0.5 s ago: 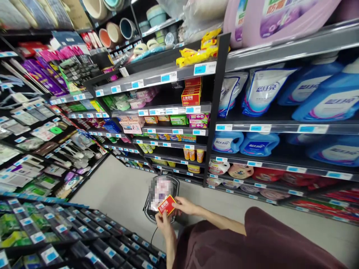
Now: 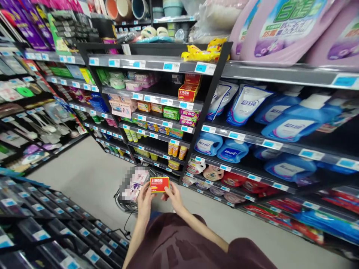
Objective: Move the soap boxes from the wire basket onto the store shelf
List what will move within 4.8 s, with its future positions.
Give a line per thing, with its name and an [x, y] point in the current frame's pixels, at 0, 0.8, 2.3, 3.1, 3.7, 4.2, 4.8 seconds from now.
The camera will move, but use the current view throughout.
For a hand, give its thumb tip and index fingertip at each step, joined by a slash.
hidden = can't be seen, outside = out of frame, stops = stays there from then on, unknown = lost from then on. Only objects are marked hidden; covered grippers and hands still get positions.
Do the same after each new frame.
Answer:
red and yellow soap box: [159, 185] [167, 186] [169, 186] [166, 190] [158, 193] stops
left hand: [150, 186]/[149, 181] [160, 191]/[158, 184] [166, 193]/[161, 182] [165, 195]/[160, 181] [147, 194]/[163, 183] stops
right hand: [165, 185]/[164, 183] [177, 190]/[174, 186] [175, 192]/[178, 190] [169, 200]/[169, 191] [166, 203]/[164, 197] stops

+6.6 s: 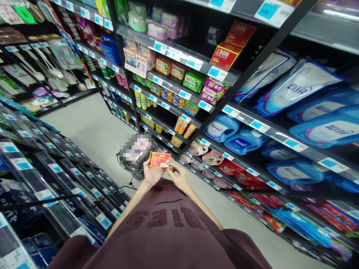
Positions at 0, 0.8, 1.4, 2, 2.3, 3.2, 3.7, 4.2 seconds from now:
red and yellow soap box: [160, 160] [160, 159] [169, 162] [172, 160] stops
left hand: [151, 158]/[165, 151] [153, 160]/[162, 151] [171, 167]/[166, 153] [173, 167]/[166, 151] [170, 165]/[166, 152] [167, 163]/[165, 153] stops
right hand: [168, 170]/[166, 164] [166, 171]/[166, 161] [165, 171]/[172, 160] [171, 166]/[172, 166] [175, 163]/[172, 166] [182, 160]/[177, 162] stops

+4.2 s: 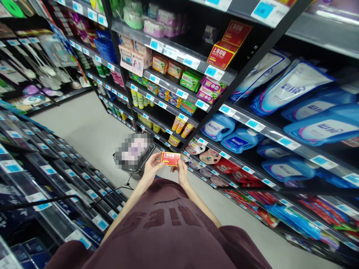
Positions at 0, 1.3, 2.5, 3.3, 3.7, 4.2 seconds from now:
red and yellow soap box: [170, 159] [170, 162] [179, 167] [176, 166] [172, 165] [166, 160]
left hand: [164, 163]/[161, 153] [167, 167]/[167, 161] [175, 176]/[174, 161] [173, 172]/[174, 162] [168, 171]/[171, 162] [164, 164]/[162, 153]
right hand: [179, 159]/[174, 162] [171, 165]/[171, 158] [188, 161]/[173, 168] [186, 159]/[169, 163] [171, 170]/[171, 159] [168, 165]/[171, 155]

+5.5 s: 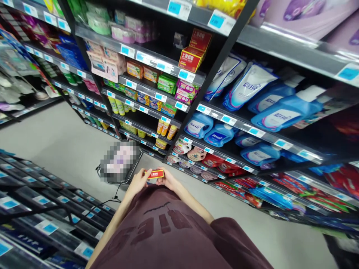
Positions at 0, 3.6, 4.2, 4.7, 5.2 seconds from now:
red and yellow soap box: [155, 174] hidden hidden [192, 53] [192, 53]

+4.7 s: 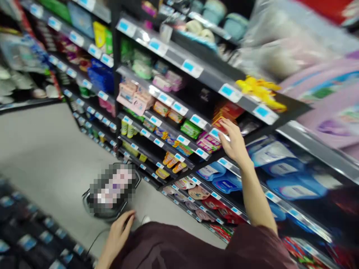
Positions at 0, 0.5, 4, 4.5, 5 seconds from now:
pink and white LUX soap box: hidden hidden hidden [105, 161] [104, 149]
left hand: [134, 218]/[138, 214] [127, 222]/[129, 218] unknown
right hand: [218, 134]/[218, 122] [170, 201]/[167, 197] unknown

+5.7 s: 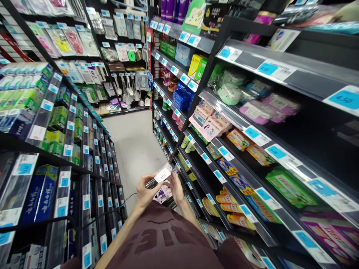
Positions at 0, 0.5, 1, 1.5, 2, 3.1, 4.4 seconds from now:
pink and white LUX soap box: [163, 174] [170, 177] [169, 179] [161, 177] [155, 174] [149, 180] [155, 179]
left hand: [162, 182]/[154, 176] [164, 196]/[169, 195] [162, 197]/[168, 196] [156, 188]/[151, 184] [147, 179]/[146, 174] [141, 181]/[154, 176] [161, 189]/[148, 174]
right hand: [176, 172]/[166, 169] [176, 168]/[162, 169] [177, 171]/[163, 168] [170, 174]/[166, 170] [163, 180]/[166, 171] [153, 193]/[148, 195] [156, 189]/[160, 178]

